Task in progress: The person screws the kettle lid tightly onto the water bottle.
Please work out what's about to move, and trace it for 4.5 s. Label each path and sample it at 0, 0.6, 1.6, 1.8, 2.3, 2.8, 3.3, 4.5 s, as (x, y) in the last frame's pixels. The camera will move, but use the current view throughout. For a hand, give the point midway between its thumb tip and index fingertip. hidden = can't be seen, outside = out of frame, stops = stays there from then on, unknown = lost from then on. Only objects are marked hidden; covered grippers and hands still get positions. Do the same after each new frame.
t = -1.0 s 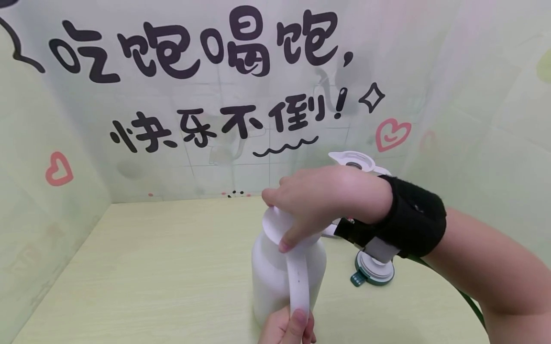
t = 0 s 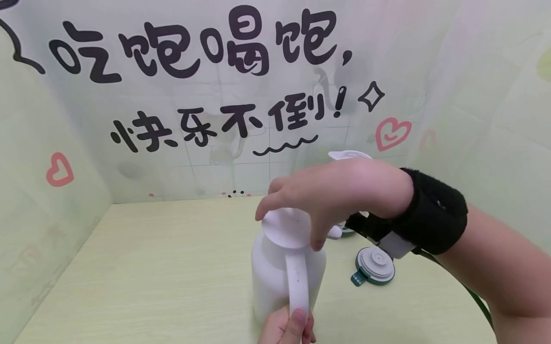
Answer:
right hand: (281, 235) (282, 230) (274, 224) stops

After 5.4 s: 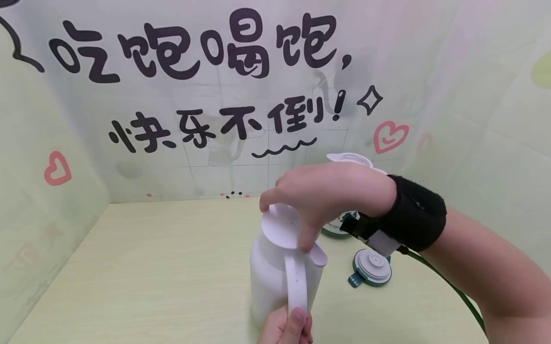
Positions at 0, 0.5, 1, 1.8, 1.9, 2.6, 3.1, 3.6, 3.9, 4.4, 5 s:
tall plain white kettle: (284, 275) (283, 277) (284, 275) (285, 275) (285, 275) (285, 274) (283, 275) (273, 250) (255, 220) (230, 187) (217, 176)
white kettle lid: (288, 226) (289, 226) (290, 225) (290, 225) (290, 225) (290, 225) (285, 227) (275, 198) (253, 167) (225, 130) (211, 123)
left hand: (296, 319) (295, 320) (295, 320) (295, 319) (295, 320) (293, 319) (287, 323) (273, 298) (250, 260) (215, 207) (194, 183)
right hand: (277, 229) (275, 229) (285, 192) (315, 253) (312, 261) (302, 273) (300, 276) (287, 253) (271, 227) (246, 195) (229, 181)

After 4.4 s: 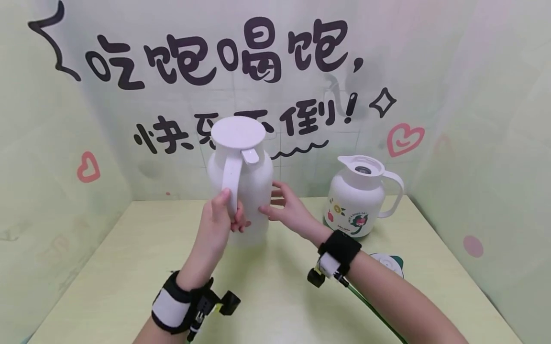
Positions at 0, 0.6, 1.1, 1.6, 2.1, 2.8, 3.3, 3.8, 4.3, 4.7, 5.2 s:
tall plain white kettle: (241, 185) (230, 176) (230, 182) stops
white kettle lid: (238, 132) (225, 125) (226, 135) (224, 139) (221, 138) stops
left hand: (226, 203) (208, 181) (209, 183) (207, 185) (204, 183) (204, 179) (204, 181) (205, 180) (207, 179) (202, 175) (222, 185)
right hand: (256, 194) (242, 181) (239, 186) (238, 188) (237, 187) (237, 187) (245, 194) (278, 209) (347, 181) (392, 165) (394, 174)

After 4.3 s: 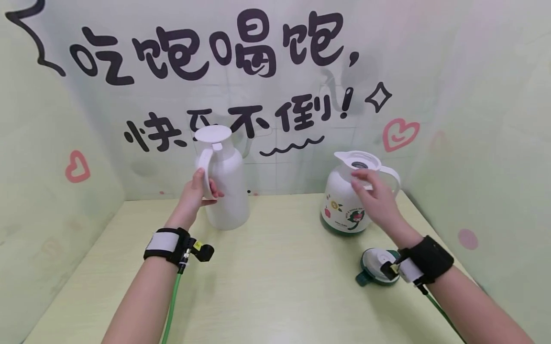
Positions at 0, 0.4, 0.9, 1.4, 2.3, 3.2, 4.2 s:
white cartoon-print kettle with green base: (351, 195) (351, 195) (352, 195) (354, 196) (357, 196) (356, 195) (336, 200)
left hand: (201, 178) (196, 173) (217, 183) (270, 203) (301, 211) (315, 200) (310, 193)
right hand: (344, 177) (388, 161) (390, 169) (385, 185) (376, 205) (373, 203) (357, 210)

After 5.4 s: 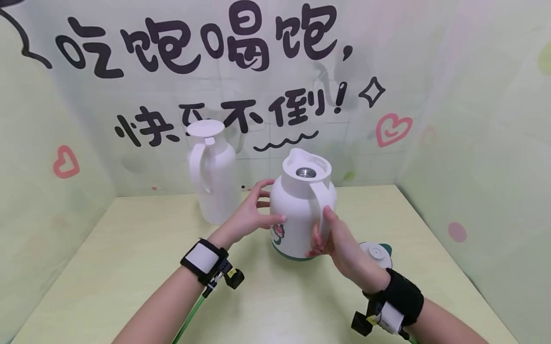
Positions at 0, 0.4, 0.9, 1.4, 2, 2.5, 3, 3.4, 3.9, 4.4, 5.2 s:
white cartoon-print kettle with green base: (302, 208) (291, 219) (288, 231) (285, 236) stops
left hand: (271, 198) (261, 210) (256, 222) (254, 227) (255, 230) (255, 230) (255, 230) (255, 229) (253, 229) (244, 226) (286, 268)
right hand: (315, 222) (301, 238) (291, 255) (287, 262) (287, 269) (287, 269) (285, 270) (282, 270) (277, 268) (301, 260) (345, 246)

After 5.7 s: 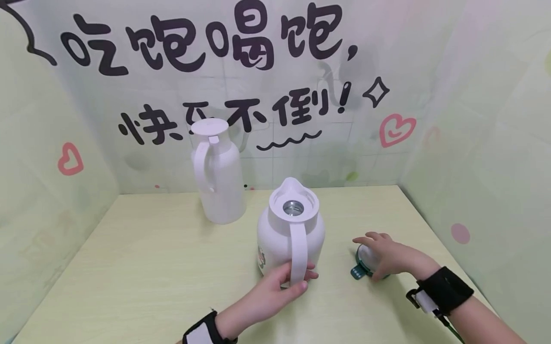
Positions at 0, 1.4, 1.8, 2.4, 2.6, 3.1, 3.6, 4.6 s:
green and white kettle lid: (374, 260) (372, 259) (370, 258) (358, 247) (356, 244) (353, 232) (347, 219) (343, 182)
left hand: (303, 274) (298, 279) stops
right hand: (357, 261) (358, 264) (358, 261) (347, 246) (345, 242) (338, 229) (336, 216) (343, 185)

